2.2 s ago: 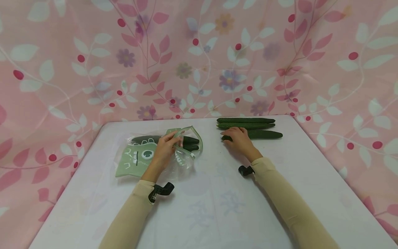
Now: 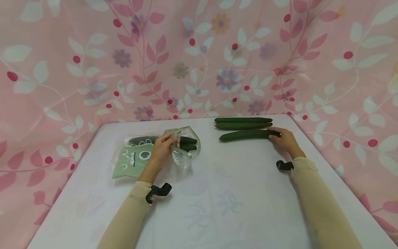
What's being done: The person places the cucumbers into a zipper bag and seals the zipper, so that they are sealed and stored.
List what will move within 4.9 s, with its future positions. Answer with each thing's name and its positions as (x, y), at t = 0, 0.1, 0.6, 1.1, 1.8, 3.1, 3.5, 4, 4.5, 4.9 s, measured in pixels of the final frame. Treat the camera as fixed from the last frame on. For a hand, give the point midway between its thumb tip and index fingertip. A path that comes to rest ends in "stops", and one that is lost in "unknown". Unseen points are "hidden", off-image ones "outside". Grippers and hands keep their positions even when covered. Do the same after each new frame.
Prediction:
curved green cucumber: (250, 134) (250, 134) (251, 135) (251, 136) (251, 136) (248, 133) (244, 132) (238, 132) (231, 134) (223, 136)
right hand: (268, 133) (269, 133) (271, 137) (271, 139) (270, 139) (268, 136) (265, 135) (258, 134) (251, 135) (245, 137)

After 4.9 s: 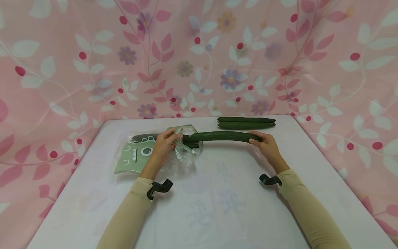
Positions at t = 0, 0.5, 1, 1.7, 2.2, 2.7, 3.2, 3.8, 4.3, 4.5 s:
curved green cucumber: (226, 136) (217, 138) (207, 139) (198, 140) (193, 142) (188, 145) (184, 146) (185, 149) stops
right hand: (248, 137) (238, 137) (228, 138) (218, 140) (213, 142) (207, 145) (201, 145) (204, 150) (209, 155) (209, 154)

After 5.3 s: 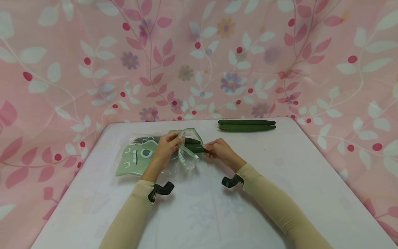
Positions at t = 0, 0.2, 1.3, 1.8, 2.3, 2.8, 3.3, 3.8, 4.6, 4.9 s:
right hand: (200, 149) (198, 148) (189, 151) (194, 154) (195, 157) (197, 160) (200, 162) (200, 161) (209, 150) (219, 142)

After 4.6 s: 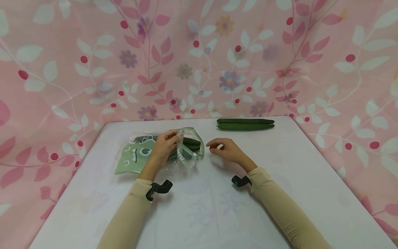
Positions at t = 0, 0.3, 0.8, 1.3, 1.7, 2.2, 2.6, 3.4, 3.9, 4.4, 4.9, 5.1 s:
tapered green cucumber: (245, 126) (245, 126) (245, 126) (245, 127) (244, 128) (246, 129) (246, 130) (244, 130) (235, 135) (225, 142) (216, 143) (212, 144)
right hand: (208, 148) (218, 141) (248, 125) (265, 126) (266, 130) (266, 132) (267, 132) (267, 133) (259, 137) (249, 141) (240, 142) (237, 142)

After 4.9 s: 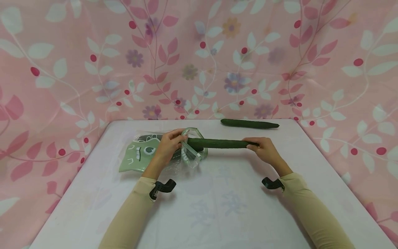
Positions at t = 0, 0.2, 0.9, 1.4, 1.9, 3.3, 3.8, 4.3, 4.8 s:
tapered green cucumber: (220, 144) (216, 145) (207, 146) (200, 147) (196, 148) (178, 152) (178, 155) stops
right hand: (244, 143) (241, 144) (230, 145) (222, 146) (218, 147) (195, 149) (202, 153) (200, 154) (194, 158)

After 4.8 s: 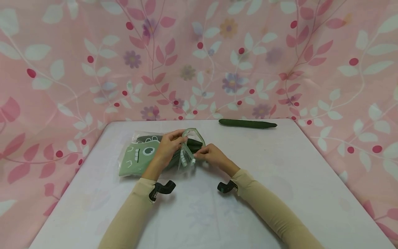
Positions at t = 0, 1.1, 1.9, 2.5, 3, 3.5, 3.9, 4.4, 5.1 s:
right hand: (192, 158) (198, 164) (202, 160) (225, 139) (246, 130) (263, 122) (267, 125) (268, 127) (268, 132)

